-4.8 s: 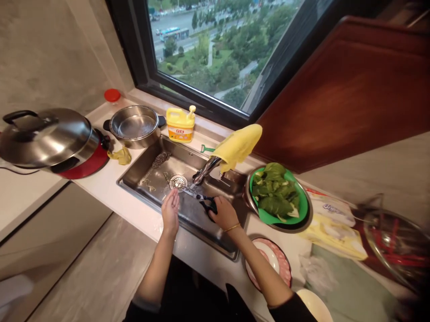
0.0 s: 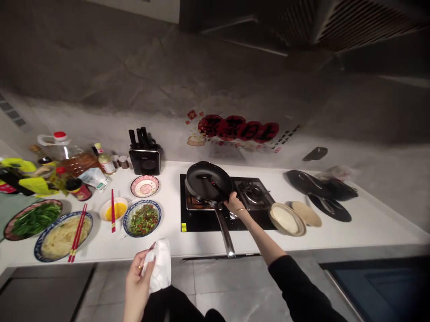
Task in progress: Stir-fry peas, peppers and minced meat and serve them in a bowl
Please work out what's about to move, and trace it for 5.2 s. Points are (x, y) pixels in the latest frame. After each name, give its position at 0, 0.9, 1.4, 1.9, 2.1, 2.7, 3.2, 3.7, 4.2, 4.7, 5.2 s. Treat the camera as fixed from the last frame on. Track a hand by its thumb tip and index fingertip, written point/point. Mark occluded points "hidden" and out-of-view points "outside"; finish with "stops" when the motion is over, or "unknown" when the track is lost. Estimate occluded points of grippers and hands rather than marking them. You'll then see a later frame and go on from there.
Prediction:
white paper towel: (159, 265) (196, 195) (192, 201) (181, 193) (214, 209) (214, 202) (235, 209) (238, 204) (226, 185) (209, 172) (225, 189)
black spatula with red band: (218, 189) (215, 233) (225, 237) (235, 240) (237, 238) (237, 244) (244, 226) (244, 223) (255, 196) (221, 179) (240, 187)
left hand: (155, 257)/(152, 252) (195, 203)/(204, 196) (188, 209)/(198, 201) (175, 197)/(175, 186) (209, 222)/(218, 209) (205, 205)/(216, 197) (227, 216)/(240, 207) (231, 209)/(237, 203) (216, 185)/(219, 179) (230, 229)/(233, 238) (229, 230)/(231, 238)
right hand: (225, 200)/(230, 196) (242, 275)/(229, 286) unknown

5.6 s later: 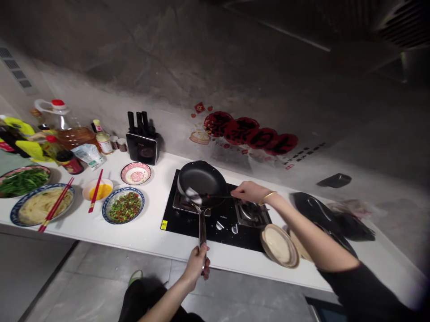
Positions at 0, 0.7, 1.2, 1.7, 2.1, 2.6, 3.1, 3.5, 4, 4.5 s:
white paper towel: (193, 196) (201, 169) (193, 196) (206, 196) (216, 197) (195, 195) (197, 168) (195, 174) (195, 167) (183, 183)
black spatula with red band: (215, 197) (218, 177) (218, 197) (228, 197) (235, 197) (215, 199) (214, 174) (219, 178) (210, 177) (209, 190)
right hand: (231, 193)/(234, 198) (232, 186)/(226, 181) (235, 197)/(239, 203) unknown

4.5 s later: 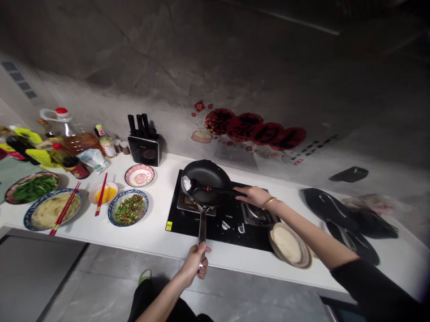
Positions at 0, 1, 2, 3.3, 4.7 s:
white paper towel: (186, 183) (205, 194) (214, 190) (187, 193) (179, 194)
black spatula with red band: (212, 190) (226, 195) (232, 188) (211, 192) (216, 210)
left hand: (205, 239)/(208, 250) (205, 238)/(209, 249) (204, 238)/(209, 249) (204, 237)/(208, 248) (176, 197)/(177, 193)
right hand: (234, 196)/(230, 188) (243, 192)/(250, 199) (241, 193)/(246, 195) (232, 192)/(229, 204) (241, 224)/(232, 230)

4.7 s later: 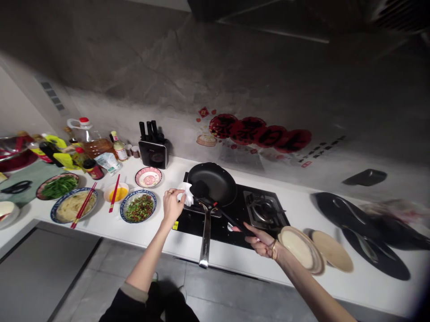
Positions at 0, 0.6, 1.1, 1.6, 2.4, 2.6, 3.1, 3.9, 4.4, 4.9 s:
white paper towel: (185, 193) (180, 196) (173, 208) (137, 234) (106, 231) (104, 235) stops
black spatula with red band: (220, 210) (226, 214) (198, 220) (170, 225) (151, 223) (184, 213) (259, 244) (336, 286) (329, 284) (327, 287)
left hand: (182, 195)/(183, 192) (170, 203)/(171, 200) (165, 210)/(169, 212) (125, 233)/(128, 233) (94, 239)/(100, 236) (124, 241)/(124, 249) (197, 240)/(204, 251) (271, 289)/(267, 274) (287, 303)/(285, 292) (286, 301)/(284, 290)
right hand: (245, 224)/(236, 229) (254, 240)/(260, 254) unknown

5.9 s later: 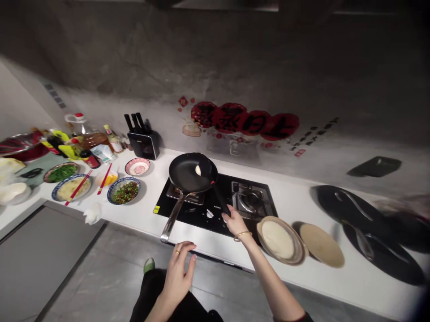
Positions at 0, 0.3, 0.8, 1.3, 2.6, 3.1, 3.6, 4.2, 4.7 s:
black spatula with red band: (223, 203) (208, 187) (205, 196) hidden hidden (140, 177) (153, 165) (190, 159) (188, 159)
dollop of white lard: (209, 187) (196, 177) stops
small pink-rimmed dish of chopped garlic: (138, 167) (138, 167) (138, 167) (138, 167) (138, 164) (144, 165) (160, 148) (183, 143) hidden
left hand: (193, 256)/(197, 247) (180, 249)/(185, 241) (165, 258)/(170, 249) (86, 259)/(96, 252) (118, 159)/(121, 160) (129, 162)/(134, 159) (139, 141)/(143, 138) (170, 138)/(169, 132) unknown

